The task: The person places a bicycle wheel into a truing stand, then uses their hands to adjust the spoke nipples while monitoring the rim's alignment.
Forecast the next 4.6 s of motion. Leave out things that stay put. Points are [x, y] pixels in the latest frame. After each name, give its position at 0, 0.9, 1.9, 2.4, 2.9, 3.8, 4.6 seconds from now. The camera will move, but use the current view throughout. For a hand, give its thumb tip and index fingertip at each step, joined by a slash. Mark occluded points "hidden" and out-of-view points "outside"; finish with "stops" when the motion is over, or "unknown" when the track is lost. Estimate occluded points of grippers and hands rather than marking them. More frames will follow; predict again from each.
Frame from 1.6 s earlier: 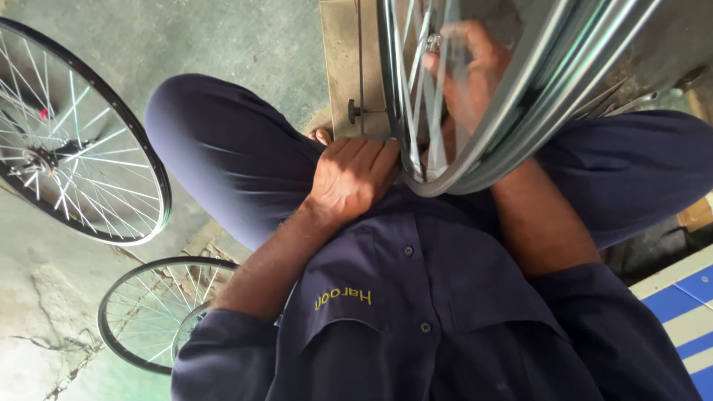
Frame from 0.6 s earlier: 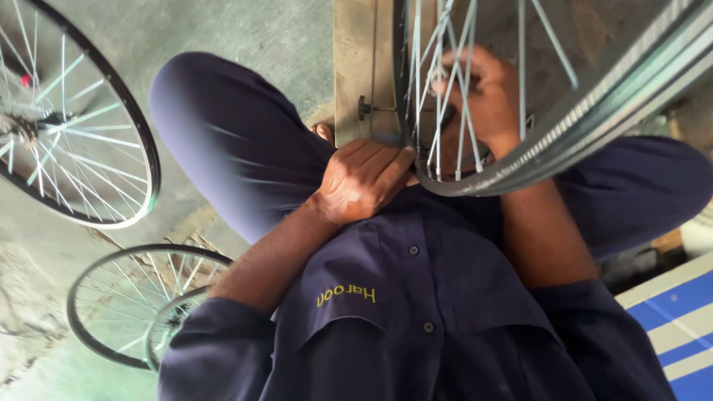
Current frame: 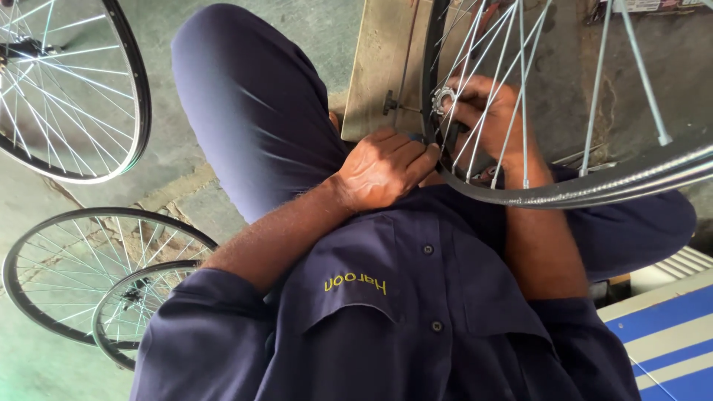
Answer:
black-rimmed spoked bicycle wheel: [546, 78] [551, 79] [528, 109] [525, 111] [508, 103] [503, 90] outside
round metal spoke wrench: [443, 101] [439, 99] [429, 101] [440, 97] [475, 77] [479, 74] hidden
left hand: [435, 176]/[436, 149] [439, 175]/[438, 147] [420, 171]/[437, 145] [440, 197]/[443, 150] [426, 177]/[439, 155] [420, 172]/[436, 146] [392, 91]/[386, 80]
right hand: [444, 106]/[447, 85] [419, 111]/[439, 100] [415, 113]/[431, 92] [443, 105]/[445, 92] [467, 86]/[474, 68] [478, 66]/[488, 54] [456, 101]/[454, 100]

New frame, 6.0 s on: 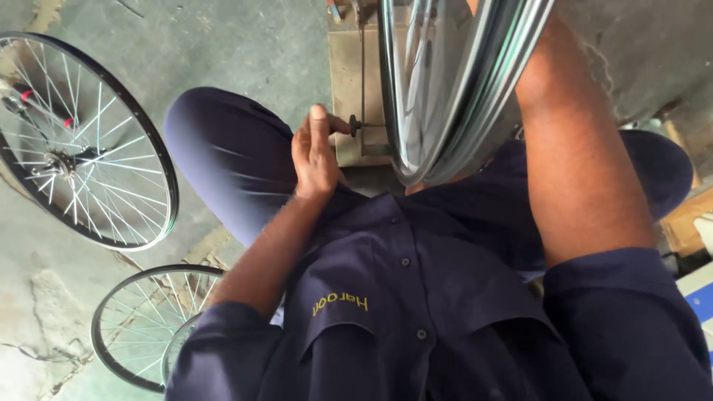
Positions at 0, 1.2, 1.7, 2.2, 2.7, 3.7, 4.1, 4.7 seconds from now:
black-rimmed spoked bicycle wheel: [451, 61] [415, 65] [415, 65] outside outside stops
left hand: [314, 110]/[342, 129] [316, 122]/[335, 139] [351, 154]/[345, 126] [488, 141]/[464, 82] [453, 146]/[394, 17] outside outside outside
right hand: [442, 51]/outside [391, 165]/[401, 106] [377, 165]/[396, 103] [424, 141]/[415, 89] outside outside outside outside

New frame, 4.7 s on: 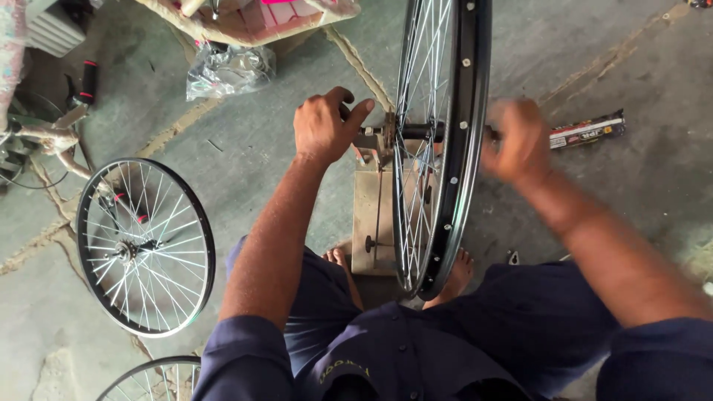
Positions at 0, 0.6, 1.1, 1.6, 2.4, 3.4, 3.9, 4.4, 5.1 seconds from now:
black-rimmed spoked bicycle wheel: [437, 130] [437, 130] [437, 130] [437, 130] [437, 130] [437, 130] [445, 139] [438, 134] [441, 146]
truing stand arm with clamp knob: [496, 136] [509, 141] [513, 138] [523, 140] [522, 142] [515, 135] [520, 130] [532, 135] [516, 130]
left hand: [371, 104]/[347, 102] [377, 106]/[354, 101] [374, 106]/[353, 102] [371, 105]/[349, 101] [370, 107]/[349, 104] [372, 105]/[350, 101] [471, 254]/[420, 149] [457, 214]/[431, 135] [467, 207]/[437, 129]
right hand: [477, 127]/[493, 113] [495, 138]/[513, 109] [513, 117]/[497, 133] [506, 153]/[506, 120] [506, 146]/[507, 111] [519, 116]/[501, 113] [538, 100]/[523, 85] [546, 118]/[541, 99] [512, 118]/[510, 101]

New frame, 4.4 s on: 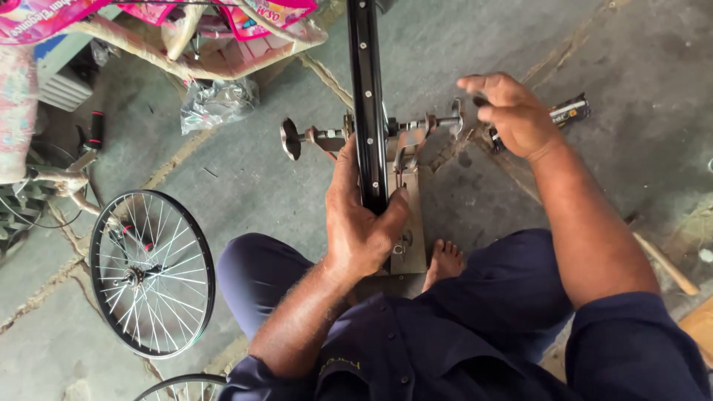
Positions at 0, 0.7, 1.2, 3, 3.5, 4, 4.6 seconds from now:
black-rimmed spoked bicycle wheel: [370, 125] [370, 133] [378, 135] hidden hidden [220, 127] [220, 127]
truing stand arm with clamp knob: [457, 120] [459, 121] [465, 121] [482, 133] [497, 130] [488, 125] [508, 109]
right hand: [484, 110]/[480, 96] [463, 117]/[461, 103] [474, 112]/[473, 93] [502, 116]/[492, 119] [497, 112]/[482, 122] [487, 108]/[483, 119] [494, 112]/[490, 115]

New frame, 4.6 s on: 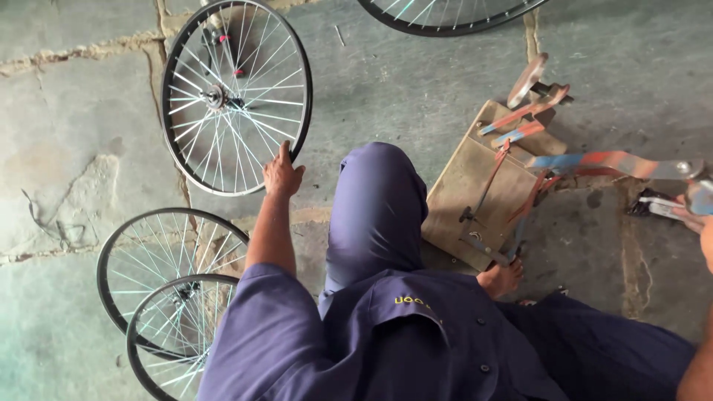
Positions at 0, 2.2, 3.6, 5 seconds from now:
black-rimmed spoked bicycle wheel: [232, 100] outside stops
black-rimmed spoked bicycle wheel: [189, 343] [189, 343] [189, 343] [175, 305]
truing stand arm with clamp knob: [697, 192] [701, 210] [651, 172] [651, 172]
right hand: [684, 184]/[672, 183] [659, 207]/[689, 198] [644, 217]/[677, 208] [618, 193]/[632, 185]

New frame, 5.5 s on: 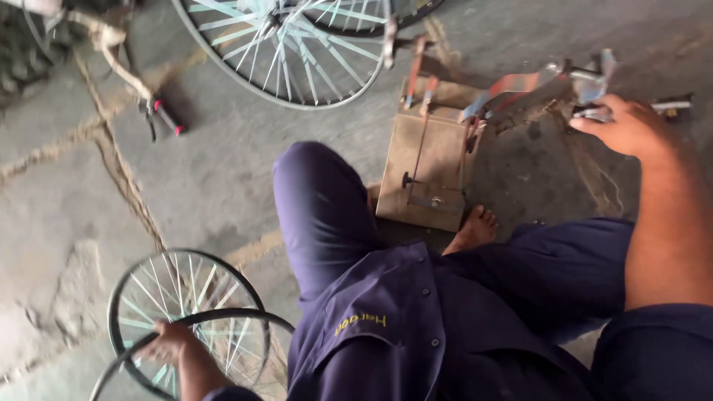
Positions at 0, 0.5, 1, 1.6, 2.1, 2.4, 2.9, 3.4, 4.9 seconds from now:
black-rimmed spoked bicycle wheel: [198, 362] [164, 339] [298, 273] outside [625, 25] [580, 38] [559, 51] [561, 39] [558, 39]
left hand: [169, 304]/[131, 352] [50, 288]/[33, 293] unknown
right hand: [577, 122]/[601, 101] [674, 79]/[691, 66] [497, 89]/[499, 36] outside [578, 29]/[569, 26] [539, 41]/[532, 37] [532, 47]/[524, 49] [533, 47]/[523, 35] [520, 55]/[513, 55]

